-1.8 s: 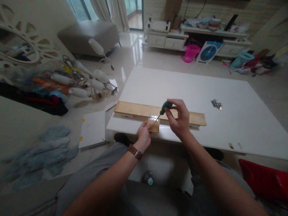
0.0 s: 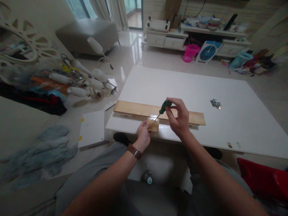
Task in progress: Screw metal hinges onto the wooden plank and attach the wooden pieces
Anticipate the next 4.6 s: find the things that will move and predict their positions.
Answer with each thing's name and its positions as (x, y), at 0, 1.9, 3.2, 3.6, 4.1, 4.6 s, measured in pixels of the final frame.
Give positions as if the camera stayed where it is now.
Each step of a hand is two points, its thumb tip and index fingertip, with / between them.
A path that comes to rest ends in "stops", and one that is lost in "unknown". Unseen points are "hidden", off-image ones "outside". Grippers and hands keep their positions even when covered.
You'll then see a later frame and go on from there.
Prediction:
green-handled screwdriver: (164, 107) (191, 120) (191, 121) (189, 121) (185, 122) (183, 124)
small metal screw: hidden (179, 129) (179, 129) (174, 132) (170, 134) (166, 134)
left hand: (151, 123)/(148, 120) (148, 124)/(147, 122) (154, 127)/(155, 122) (164, 136)/(166, 133) (164, 137)/(166, 133) (165, 136)/(166, 130)
right hand: (167, 108)/(165, 99) (193, 119)/(194, 112) (195, 123)/(196, 115) (193, 123)/(195, 115) (189, 123)/(191, 115) (188, 125)/(193, 117)

